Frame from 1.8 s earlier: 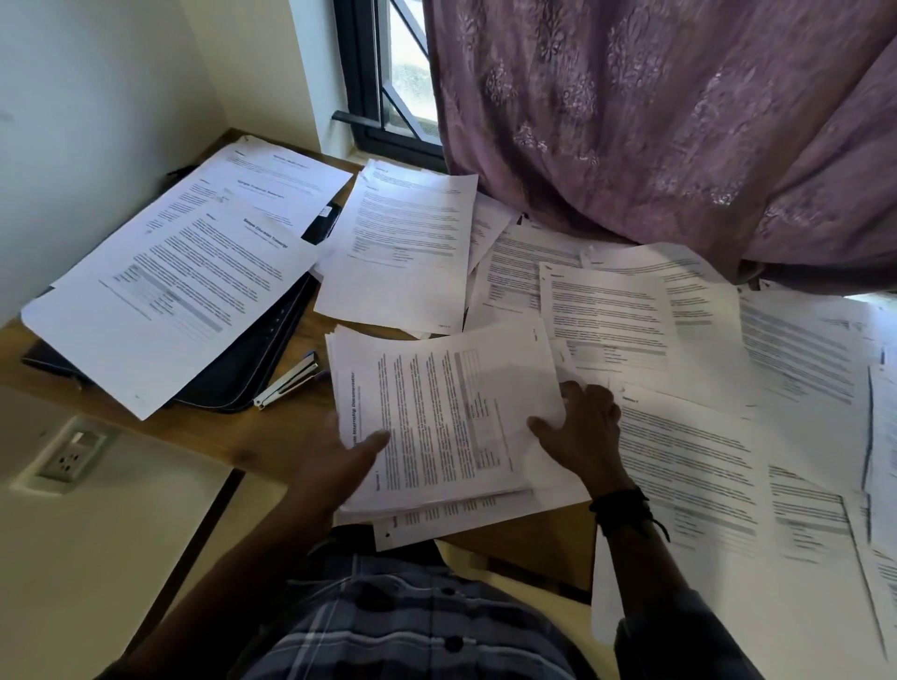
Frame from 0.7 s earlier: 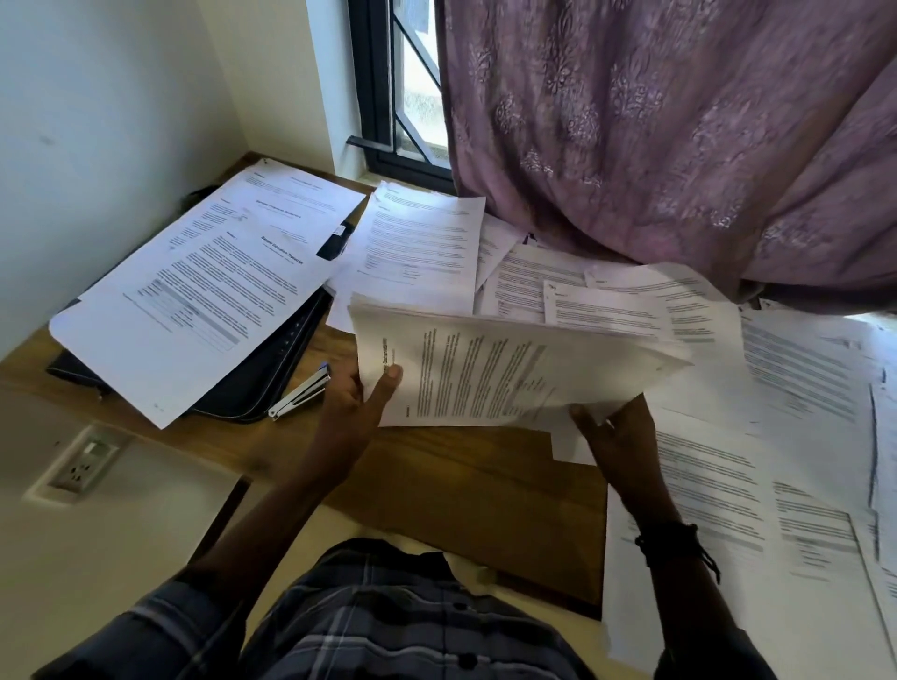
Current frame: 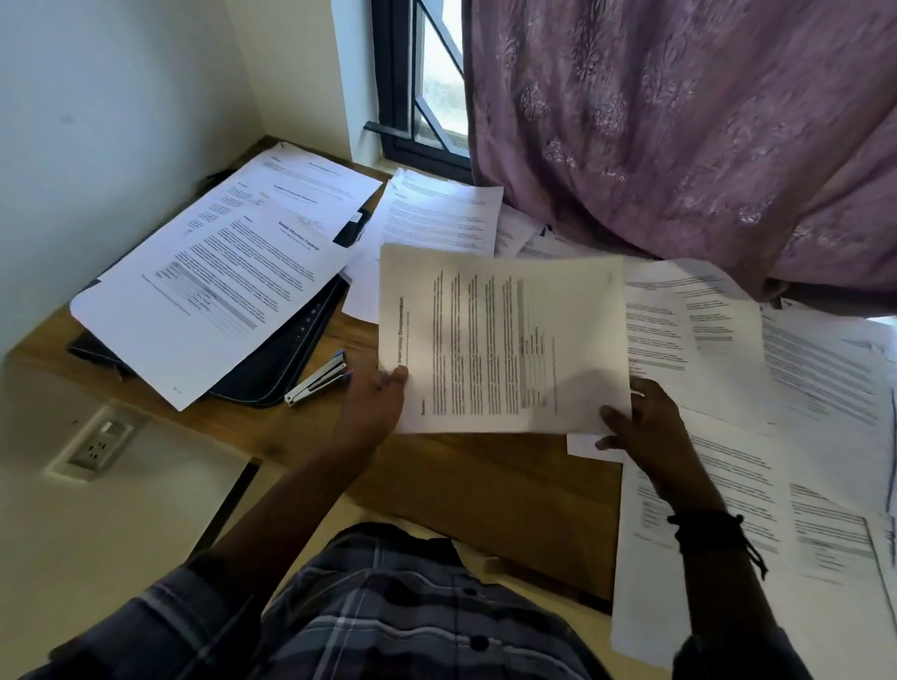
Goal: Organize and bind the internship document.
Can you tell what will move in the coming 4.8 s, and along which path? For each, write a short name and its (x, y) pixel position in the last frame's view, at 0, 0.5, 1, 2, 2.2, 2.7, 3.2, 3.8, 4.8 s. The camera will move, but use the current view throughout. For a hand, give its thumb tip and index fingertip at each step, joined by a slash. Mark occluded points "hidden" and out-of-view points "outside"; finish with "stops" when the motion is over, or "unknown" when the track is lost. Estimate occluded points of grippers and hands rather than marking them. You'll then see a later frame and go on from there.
internship document paper stack: (505, 344) (486, 386) (471, 377) (466, 375) (463, 375) (462, 375) (464, 374) (462, 381) (431, 370)
silver and blue stapler: (318, 380) (318, 380) (317, 383) (444, 504) (444, 527) (430, 505) (430, 503) (437, 499) (511, 489)
left hand: (401, 367)/(399, 362) (409, 441)/(386, 409) (409, 445)/(406, 437) (421, 456)/(414, 432) (421, 453)/(414, 429) (423, 454)/(416, 431) (426, 459)/(418, 434) (429, 465)/(421, 442) (416, 424)/(402, 388)
right hand: (600, 411)/(611, 385) (585, 412)/(620, 398) (350, 386)/(328, 366) (449, 452)/(420, 478) (414, 483)/(426, 486) (424, 465)/(430, 460) (436, 458)/(435, 452) (435, 451)/(433, 448) (482, 471)/(487, 477)

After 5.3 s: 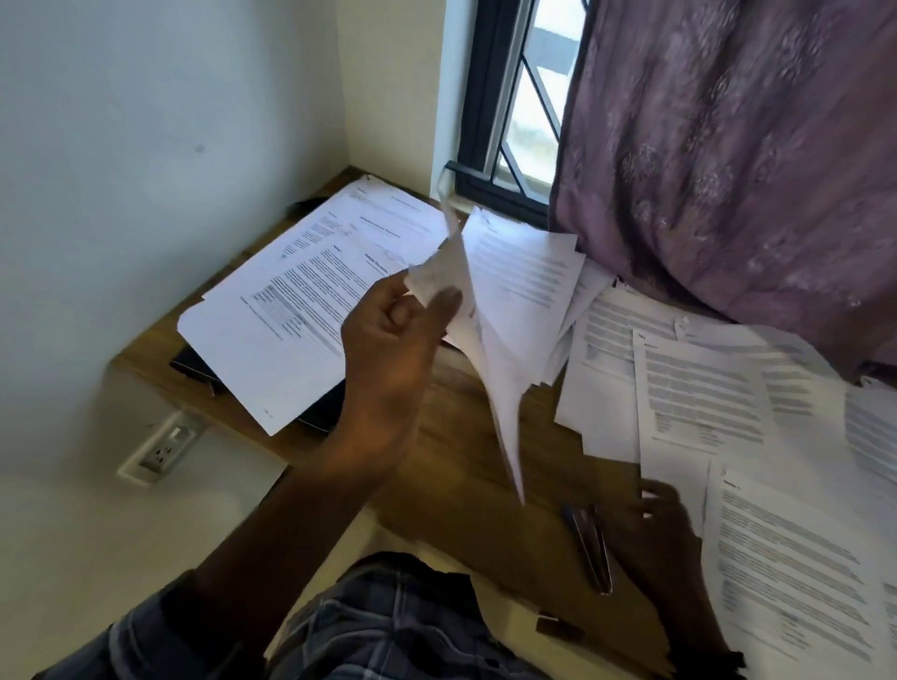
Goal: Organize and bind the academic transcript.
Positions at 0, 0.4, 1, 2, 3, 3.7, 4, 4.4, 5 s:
internship document paper stack: (479, 336) (391, 310) (222, 311) (279, 329) stops
education transcript title page: (280, 322) (280, 322) (351, 336) (534, 315) (366, 313) (373, 339) (401, 343) (495, 384) (579, 428)
white printed sheet: (519, 287) (519, 287) (519, 287) (519, 287) (513, 290) (479, 321) (516, 297) (617, 314) hidden
left hand: (451, 286)/(435, 267) (334, 147)/(349, 167) (183, 232)/(178, 218) (327, 256)/(306, 244) (339, 281)/(330, 260) (351, 299)/(339, 287) (371, 305)/(360, 296) (474, 349)/(469, 342) (593, 432)/(585, 399)
right hand: (584, 490)/(623, 468) (463, 320)/(472, 301) (368, 306)/(394, 324) (617, 309)/(627, 312) (476, 342)/(483, 327) (501, 347)/(547, 326) (548, 328)/(561, 302) (655, 394)/(640, 356) (712, 486)/(692, 449)

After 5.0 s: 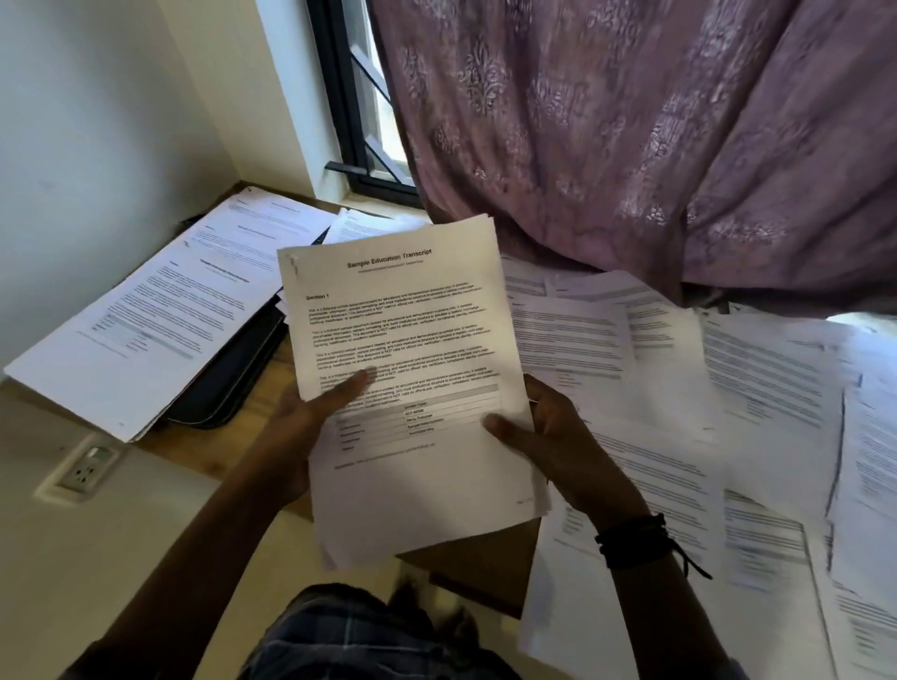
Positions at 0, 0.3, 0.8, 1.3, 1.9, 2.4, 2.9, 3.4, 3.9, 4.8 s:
education transcript title page: (409, 386) (374, 370) (305, 349) (325, 346) (310, 355) (350, 369) (332, 385) (331, 384) (327, 382) (471, 327)
white printed sheet: (473, 309) (473, 309) (473, 309) (483, 311) (464, 345) (482, 331) (467, 331) (458, 335) (451, 316) hidden
left hand: (365, 380)/(369, 354) (340, 366)/(339, 341) (288, 352)/(282, 336) (301, 348)/(294, 331) (280, 357)/(273, 339) (310, 365)/(306, 349) (294, 382)/(289, 366) (295, 380)/(288, 367) (283, 377)/(278, 358) (430, 346)/(428, 322)
right hand: (487, 414)/(482, 386) (520, 391)/(541, 368) (475, 377)/(499, 357) (445, 363)/(461, 349) (453, 390)/(497, 348) (460, 384)/(521, 359) (473, 383)/(484, 373) (459, 396)/(503, 367) (465, 367)/(467, 366) (547, 377)/(547, 351)

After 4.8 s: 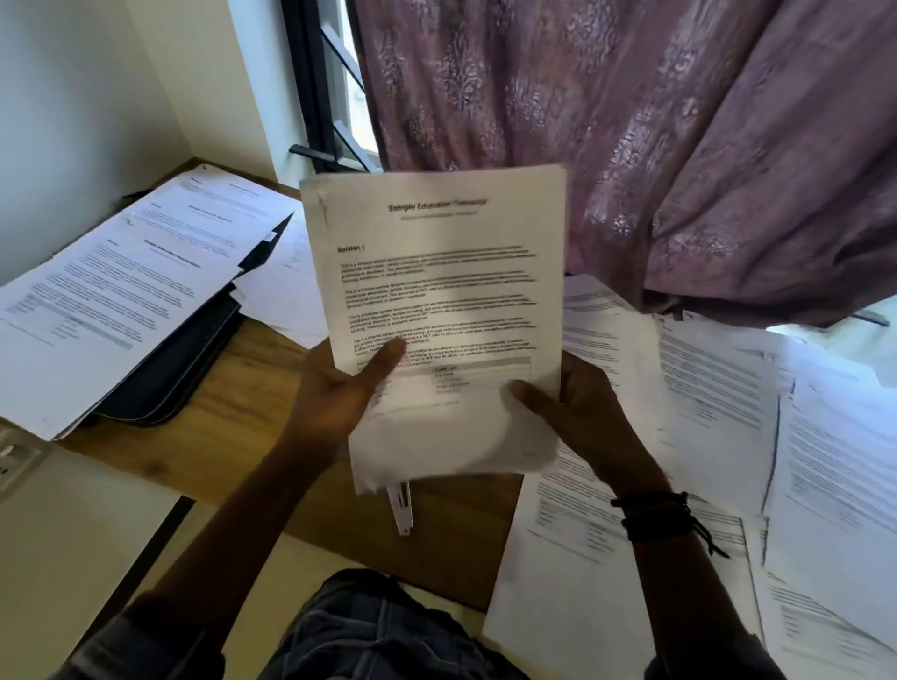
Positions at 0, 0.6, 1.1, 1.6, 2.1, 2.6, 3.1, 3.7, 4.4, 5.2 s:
education transcript title page: (442, 325) (472, 336) (450, 330) (416, 343) (408, 347) (384, 362) (396, 370) (441, 369) (548, 358) (571, 382)
white printed sheet: (596, 344) (596, 344) (596, 344) (596, 344) (560, 378) (557, 380) (542, 349) (581, 298) hidden hidden
left hand: (399, 344)/(398, 319) (423, 341)/(423, 321) (403, 337)/(406, 320) (378, 355)/(376, 332) (361, 359)/(363, 341) (336, 380)/(338, 356) (353, 385)/(354, 358) (390, 375)/(388, 354) (492, 371)/(489, 341) (525, 391)/(522, 364)
right hand: (517, 378)/(517, 353) (526, 383)/(540, 353) (549, 378)/(558, 360) (603, 483)/(608, 446) (564, 409)/(631, 382) (559, 410)/(621, 389) (585, 336)/(583, 326) (605, 327)/(610, 300) (607, 382)/(611, 353) (648, 428)/(657, 408)

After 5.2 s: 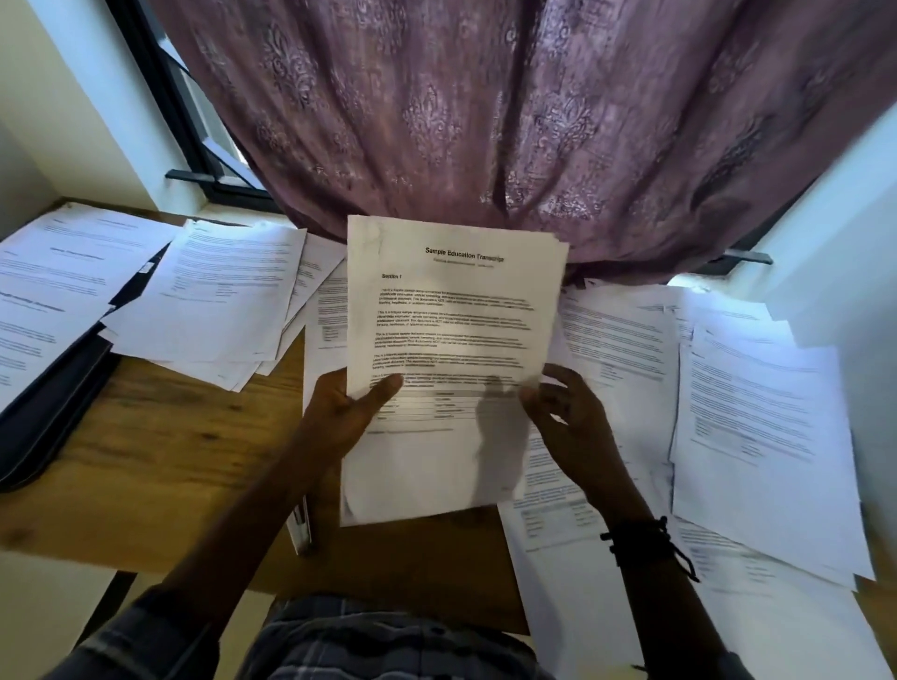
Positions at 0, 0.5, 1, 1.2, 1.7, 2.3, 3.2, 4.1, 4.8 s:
education transcript title page: (446, 365) (448, 392) (455, 406) (457, 412) (460, 408) (461, 400) (514, 387) (513, 324) (509, 368)
white printed sheet: (619, 358) (619, 358) (628, 356) (625, 351) (616, 351) (647, 335) (669, 280) hidden hidden
left hand: (395, 381)/(394, 355) (406, 409)/(402, 381) (409, 427)/(403, 402) (413, 430)/(406, 406) (417, 427)/(407, 400) (416, 415)/(409, 390) (456, 378)/(450, 364) (441, 356)/(428, 322) (459, 390)/(465, 363)
right hand: (526, 396)/(538, 376) (591, 408)/(629, 388) (617, 384)/(683, 359) (613, 379)/(639, 362) (597, 377)/(661, 361) (718, 337)/(712, 340) (701, 309)/(683, 303) (565, 381)/(575, 353) (574, 417)/(583, 381)

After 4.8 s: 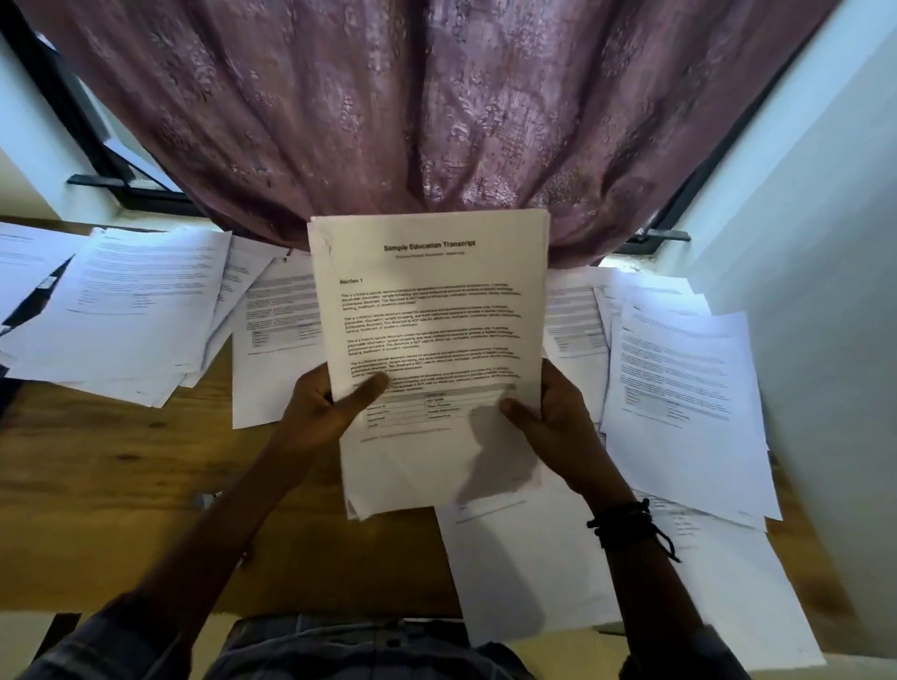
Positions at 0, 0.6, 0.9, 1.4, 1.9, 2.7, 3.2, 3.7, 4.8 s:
education transcript title page: (435, 358) (477, 410) (467, 424) (456, 446) (383, 446) (348, 429) (349, 428) (336, 347) (225, 398)
white printed sheet: (684, 407) (684, 407) (699, 398) (690, 409) (550, 433) hidden hidden hidden hidden
white printed sheet: hidden hidden hidden hidden hidden hidden (425, 318) hidden (416, 341)
left hand: (385, 383)/(390, 356) (429, 413)/(426, 389) (424, 429)/(427, 406) (405, 450)/(403, 423) (311, 446)/(317, 420) (268, 427)/(285, 411) (279, 413)/(287, 394) (264, 385)/(261, 352) (184, 406)/(172, 376)
right hand: (502, 400)/(508, 364) (615, 401)/(639, 383) (652, 408)/(716, 406) (651, 408)/(714, 404) (621, 394)/(631, 356) (528, 382)/(555, 339) (461, 383)/(429, 395) (412, 417)/(407, 379) (393, 470)/(431, 417)

